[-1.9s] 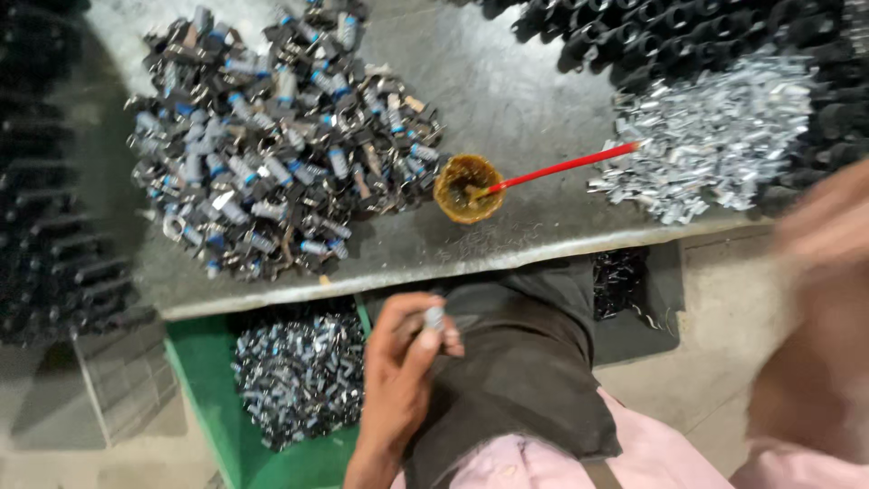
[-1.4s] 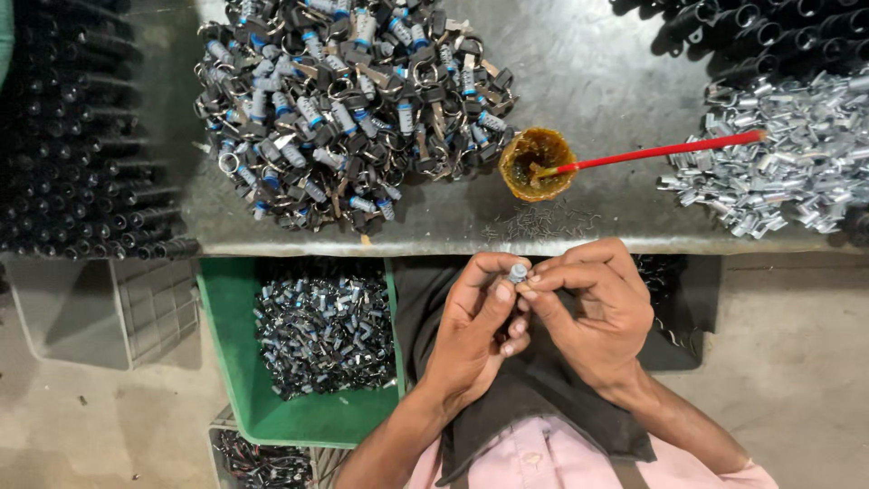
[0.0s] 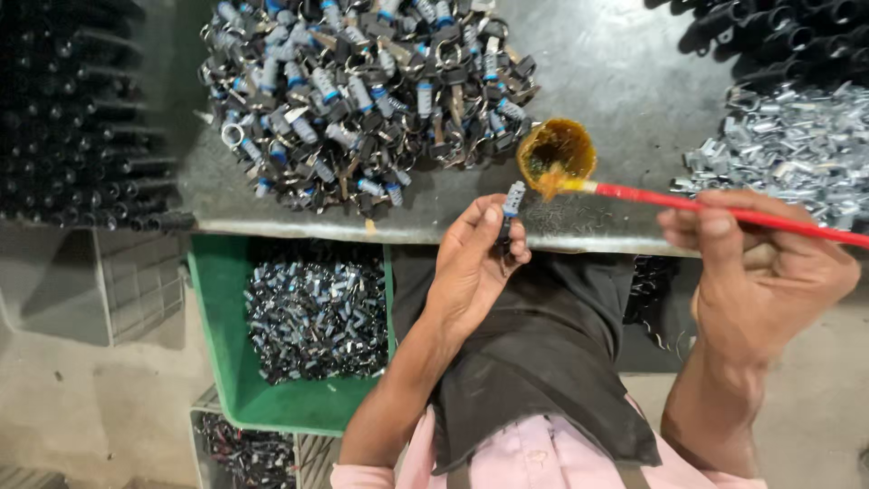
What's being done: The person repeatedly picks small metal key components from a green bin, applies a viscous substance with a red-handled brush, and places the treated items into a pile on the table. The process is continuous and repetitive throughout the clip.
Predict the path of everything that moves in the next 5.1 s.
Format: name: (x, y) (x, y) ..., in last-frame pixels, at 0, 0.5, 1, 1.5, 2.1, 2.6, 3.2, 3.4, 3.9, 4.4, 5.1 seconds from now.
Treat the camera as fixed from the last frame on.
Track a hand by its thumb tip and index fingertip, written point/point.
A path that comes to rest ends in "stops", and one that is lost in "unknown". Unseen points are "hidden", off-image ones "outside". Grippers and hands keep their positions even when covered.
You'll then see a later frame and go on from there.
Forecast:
red-handled brush: (713, 211) (666, 192) (684, 111) (684, 111) (684, 111) (684, 111) (663, 140) (697, 179) (669, 153) stops
gray and blue lock cylinder with keys: hidden hidden (418, 183) (414, 206) (471, 249) (494, 256) (491, 211) (507, 191) (465, 245) hidden hidden
gray and blue lock cylinder with keys: (371, 187) (371, 187) (371, 187) (371, 187) (371, 187) (371, 187) (371, 187) (371, 187) (371, 187) (371, 187) (398, 199)
left hand: (491, 212)/(505, 205) (433, 342)/(429, 327) (427, 196)/(398, 196) (417, 211)/(403, 204) (465, 260)/(476, 235) (482, 265)/(502, 245) (473, 226)/(482, 214) (486, 203)/(500, 195) (442, 251)/(472, 224) (388, 210)/(362, 212) (400, 206)/(394, 187)
right hand: (705, 197)/(704, 189) (630, 204)/(639, 188) (493, 259)/(487, 229) (502, 250)/(482, 231) (500, 259)/(509, 251) (508, 267)/(517, 257) (641, 158)/(646, 142) (695, 165)/(695, 158) (608, 199)/(614, 182) (486, 253)/(478, 227) (497, 268)/(507, 260)

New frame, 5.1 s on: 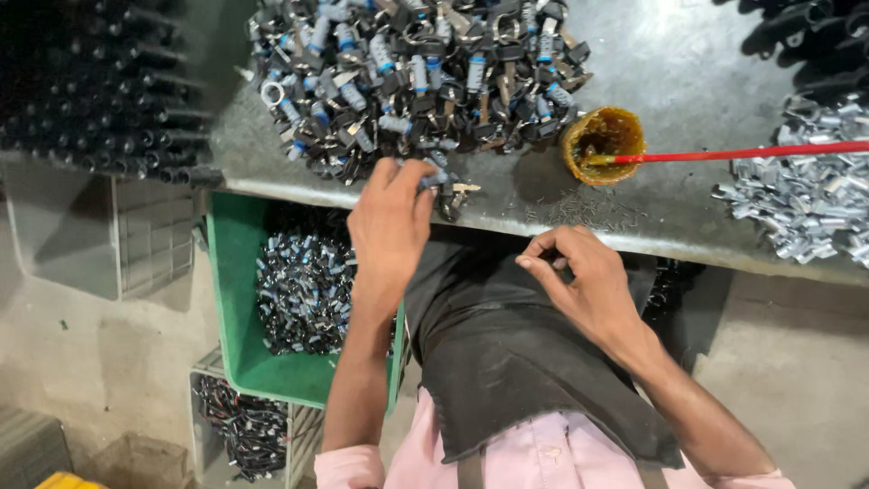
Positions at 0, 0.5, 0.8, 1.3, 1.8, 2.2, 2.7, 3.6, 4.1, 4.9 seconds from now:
red-handled brush: (730, 153) (730, 153) (730, 153) (730, 153) (730, 153) (755, 183) (710, 181) (724, 152) stops
gray and blue lock cylinder with keys: (432, 178) (429, 177) (366, 182) (503, 246) (510, 249) (554, 180) (533, 292) hidden hidden hidden
gray and blue lock cylinder with keys: hidden hidden (423, 195) (423, 195) (423, 195) (423, 195) (423, 195) (394, 223) (467, 248) (517, 261)
left hand: (431, 187)/(428, 166) (433, 191)/(433, 163) (382, 181)/(378, 159) (496, 259)/(508, 239) (495, 262)/(508, 243) (535, 194)/(546, 185) (526, 300)/(534, 280) (403, 228)/(390, 212) (466, 259)/(481, 242) (507, 275)/(498, 262)
right hand: (523, 260)/(535, 253) (530, 262)/(540, 260) (527, 266)/(531, 257) (519, 263)/(527, 254) (612, 233)/(651, 191) (748, 172)/(747, 166) (706, 187)/(705, 171) (507, 247)/(503, 210) (515, 254)/(509, 239) (529, 271)/(538, 262)

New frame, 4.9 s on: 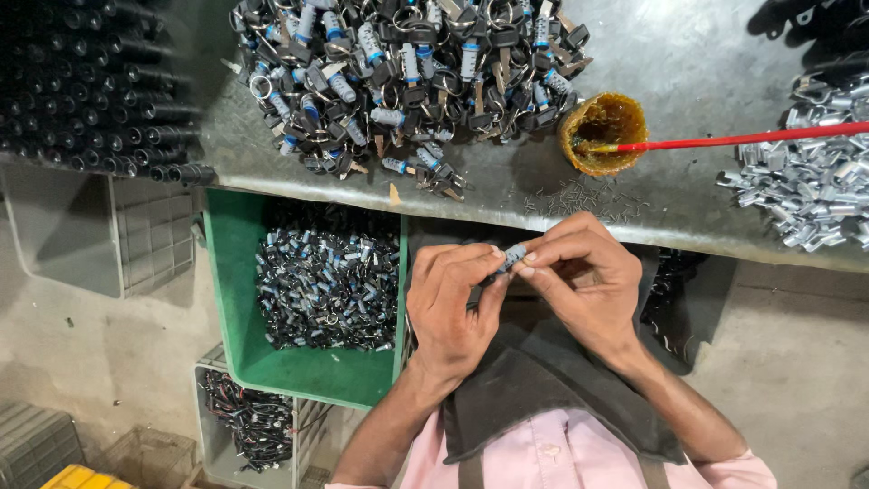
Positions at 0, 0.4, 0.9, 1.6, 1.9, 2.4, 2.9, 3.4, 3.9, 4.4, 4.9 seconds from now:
red-handled brush: (726, 139) (737, 141) (741, 179) (744, 114) (744, 114) (744, 114) (744, 114) (744, 114) (744, 114) (762, 103) (752, 185)
gray and blue lock cylinder with keys: (512, 257) (506, 239) (538, 175) hidden hidden hidden hidden hidden hidden hidden hidden
gray and blue lock cylinder with keys: (395, 164) (395, 164) (395, 164) (395, 164) (391, 169) (323, 245) (495, 262) (505, 243) (521, 240) (520, 223) (547, 178)
left hand: (503, 270)/(492, 258) (503, 251)/(491, 235) (534, 198)/(526, 182) (360, 276)/(358, 263) (394, 189)/(389, 170) (351, 238)/(327, 222) (483, 239)/(509, 265) (493, 248)/(522, 248) (506, 256)/(516, 240) (499, 246)/(505, 227) (522, 192)/(541, 182)
right hand: (527, 266)/(535, 256) (653, 177)/(702, 138) (759, 172)/(753, 171) (547, 256)/(542, 218) (507, 239)/(505, 195) (518, 250)/(524, 244) (547, 254)/(558, 250) (544, 263)/(557, 252) (529, 256)/(538, 250) (672, 158)/(717, 120) (723, 181)/(724, 173)

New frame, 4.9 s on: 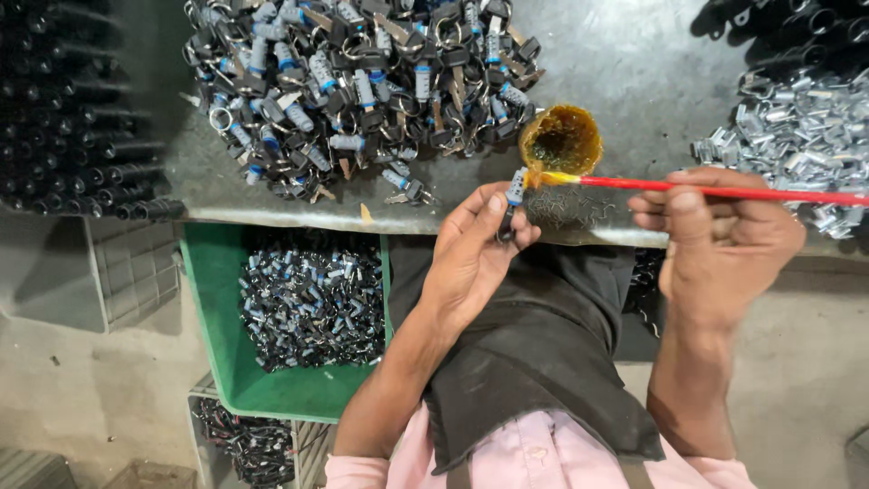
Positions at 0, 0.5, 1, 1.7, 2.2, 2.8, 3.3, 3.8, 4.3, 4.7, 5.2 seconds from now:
red-handled brush: (706, 190) (688, 125) (688, 125) (688, 125) (688, 125) (688, 125) (695, 160) (708, 203) (704, 130) stops
gray and blue lock cylinder with keys: (396, 178) (396, 178) (379, 217) (429, 249) (458, 241) (485, 264) (505, 232) (514, 190) hidden hidden hidden
left hand: (498, 200)/(517, 188) (416, 207)/(387, 218) (391, 224)/(383, 209) (422, 245)/(450, 239) (454, 255)/(459, 228) (475, 269)/(491, 255) (489, 242)/(492, 229) (490, 199)/(509, 192) (371, 281)/(363, 272) (400, 187)/(412, 161) (389, 211)/(392, 197)
right hand: (689, 181)/(690, 173) (535, 258)/(535, 229) (486, 259)/(479, 221) (490, 253)/(488, 214) (490, 256)/(491, 243) (500, 279)/(523, 253) (666, 151)/(668, 137) (687, 189)/(691, 176) (511, 253)/(505, 224) (483, 247)/(486, 213) (503, 262)/(501, 248)

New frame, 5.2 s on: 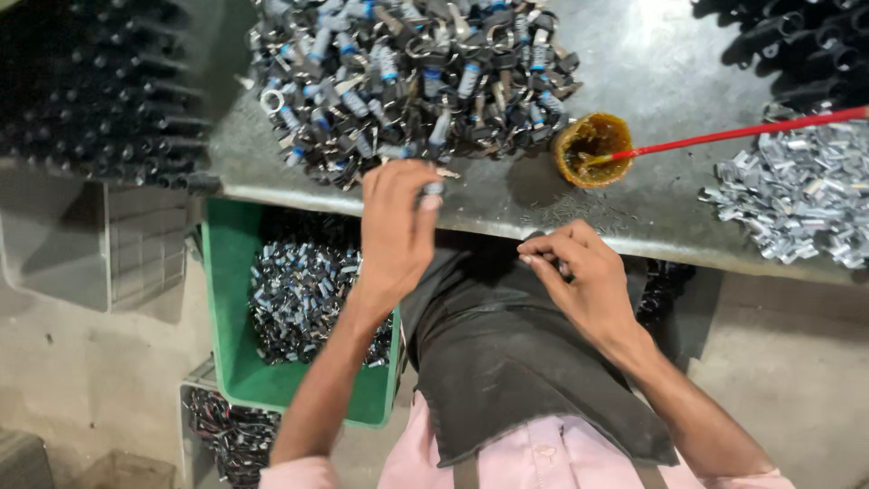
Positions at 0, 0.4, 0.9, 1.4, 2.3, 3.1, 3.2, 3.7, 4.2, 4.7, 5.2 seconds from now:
gray and blue lock cylinder with keys: (432, 189) (516, 265) (512, 250) (524, 254) (536, 261) hidden hidden hidden hidden hidden hidden
gray and blue lock cylinder with keys: hidden hidden hidden hidden hidden hidden hidden hidden (539, 226) (534, 254) (544, 258)
left hand: (424, 198)/(428, 184) (503, 261)/(520, 276) (504, 264)/(519, 240) (509, 261)/(523, 248) (532, 276)/(521, 253) outside outside outside (542, 242)/(557, 214) (523, 263)/(535, 249) (524, 268)/(541, 249)
right hand: (526, 258)/(525, 244) (548, 267)/(547, 255) (535, 269)/(545, 258) (536, 266)/(545, 255) (558, 265)/(570, 257) (558, 280)/(568, 277) (558, 282)/(567, 278) (552, 293)/(561, 289) (577, 263)/(590, 257) (547, 270)/(559, 263) (631, 246)/(666, 190)

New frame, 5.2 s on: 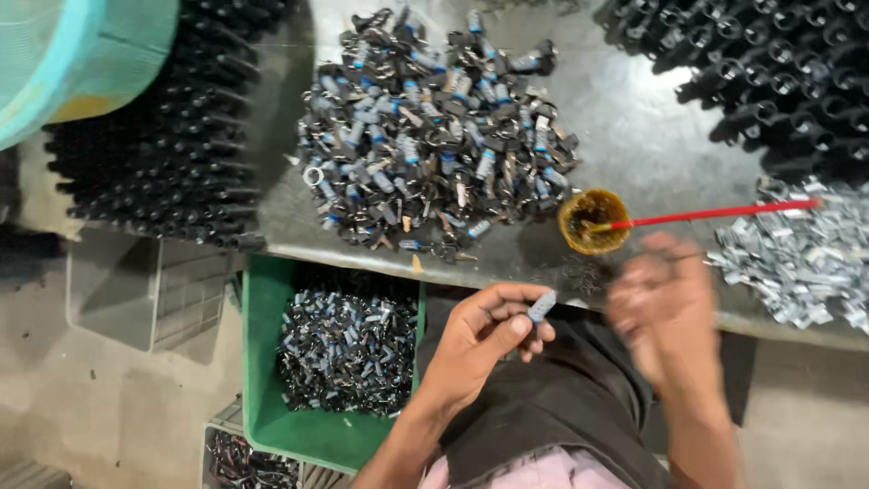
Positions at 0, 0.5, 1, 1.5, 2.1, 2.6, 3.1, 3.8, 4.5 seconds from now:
red-handled brush: (706, 213) (717, 256) (688, 222) (688, 222) (688, 222) (688, 222) (688, 222) (688, 222) (733, 254)
gray and blue lock cylinder with keys: (542, 306) (534, 239) (486, 327) hidden hidden hidden hidden hidden hidden
gray and blue lock cylinder with keys: (410, 244) (410, 244) (410, 244) (395, 262) (376, 286) (506, 285) (514, 288) (525, 306) (551, 240)
left hand: (522, 316)/(539, 297) (514, 248)/(529, 242) (480, 331)/(495, 313) (412, 257)/(407, 240) (384, 283)/(384, 279) (490, 299)/(506, 282) (505, 299)/(516, 281) (513, 306)/(534, 295) (533, 254)/(544, 249)
right hand: (623, 293)/(653, 239) (722, 245)/(711, 248) (626, 266)/(635, 251) (525, 288)/(527, 264) (521, 304)/(517, 292) (541, 306)/(542, 297) (528, 304)/(534, 295) (545, 315)/(565, 286) (714, 244)/(716, 237)

